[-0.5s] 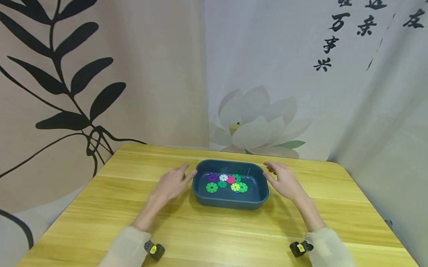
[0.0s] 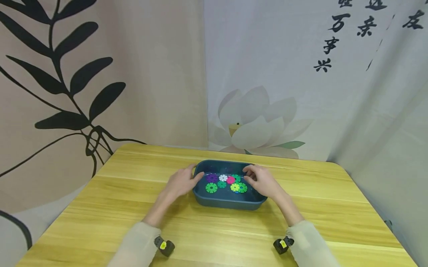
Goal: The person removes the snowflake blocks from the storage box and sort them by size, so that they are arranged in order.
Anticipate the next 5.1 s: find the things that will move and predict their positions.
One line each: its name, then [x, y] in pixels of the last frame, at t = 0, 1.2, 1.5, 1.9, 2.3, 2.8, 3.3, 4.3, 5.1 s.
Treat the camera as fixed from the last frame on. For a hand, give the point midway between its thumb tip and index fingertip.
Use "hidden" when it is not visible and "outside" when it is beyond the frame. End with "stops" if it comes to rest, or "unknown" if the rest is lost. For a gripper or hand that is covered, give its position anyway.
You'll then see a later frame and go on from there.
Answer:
small yellow snowflake block: [235, 187] [237, 178] [246, 170] [262, 167] [267, 179] [265, 184] stops
small pink snowflake block: [231, 180] [231, 180] [231, 180] [231, 180] [231, 180] [231, 180] [231, 180] [231, 180] [222, 180]
right hand: [240, 175] [234, 178] [243, 170] [260, 166] [265, 179] [264, 183] [263, 174] [230, 170] [223, 181]

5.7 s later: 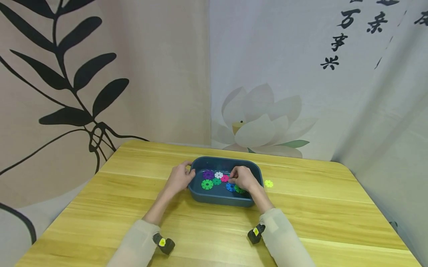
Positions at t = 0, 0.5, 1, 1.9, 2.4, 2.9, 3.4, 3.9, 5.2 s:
small pink snowflake block: [225, 179] [225, 179] [229, 172] [268, 170] [277, 181] [277, 184] stops
right hand: [226, 179] [219, 179] [224, 174] [265, 169] [275, 181] [276, 184] [267, 169] [235, 168] [213, 179]

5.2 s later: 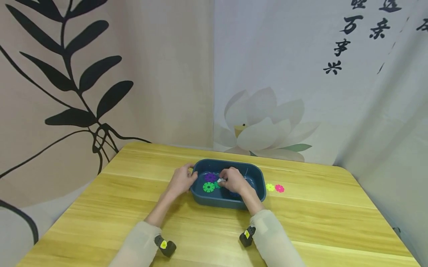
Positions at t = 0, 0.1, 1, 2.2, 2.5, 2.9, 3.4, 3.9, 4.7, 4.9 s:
small white snowflake block: [221, 180] [221, 180] [237, 172] [288, 186] [288, 188] stops
right hand: [215, 181] [216, 181] [231, 171] [285, 185] [286, 188] [289, 187] [276, 178] [257, 173] [222, 177] [216, 181]

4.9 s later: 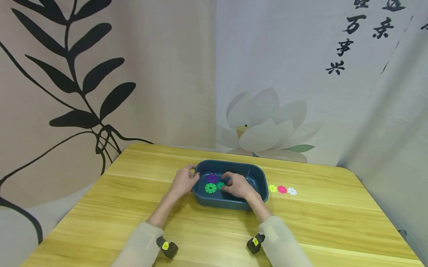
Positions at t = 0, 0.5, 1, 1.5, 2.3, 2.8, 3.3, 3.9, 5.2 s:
small dark green snowflake block: [221, 185] [222, 189] [226, 181] [246, 173] [276, 174] [293, 182] [302, 191] [301, 192] hidden
right hand: [218, 182] [219, 189] [222, 180] [242, 173] [271, 172] [289, 180] [300, 189] [301, 192] [266, 176]

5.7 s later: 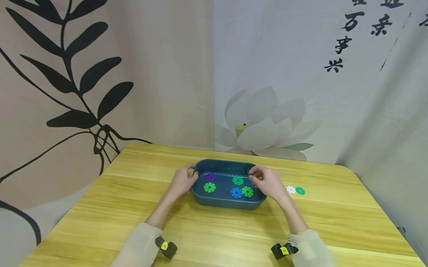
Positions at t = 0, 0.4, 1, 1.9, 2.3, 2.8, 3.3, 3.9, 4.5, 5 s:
large light green snowflake block: [247, 191] [247, 191] [244, 191] [239, 183] [254, 171] [276, 173] [297, 180] [312, 191] stops
right hand: [245, 176] [235, 183] [236, 188] [235, 182] [250, 172] [272, 170] [292, 177] [309, 189] [309, 189] [306, 184]

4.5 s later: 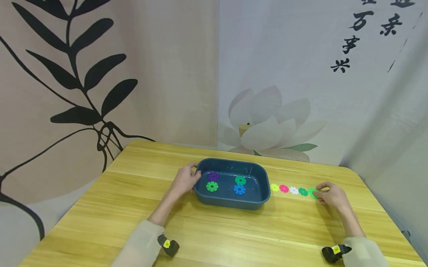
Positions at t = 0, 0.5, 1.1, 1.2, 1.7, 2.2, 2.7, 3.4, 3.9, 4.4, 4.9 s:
large blue snowflake block: [239, 190] [239, 190] [239, 190] [239, 190] [239, 190] [239, 190] [238, 190] [244, 175] [274, 168] [309, 180] [328, 191]
right hand: [312, 190] [309, 185] [278, 174] [274, 173] [253, 173] [237, 181] [232, 190] [240, 175] [270, 167] [304, 178] [326, 188]

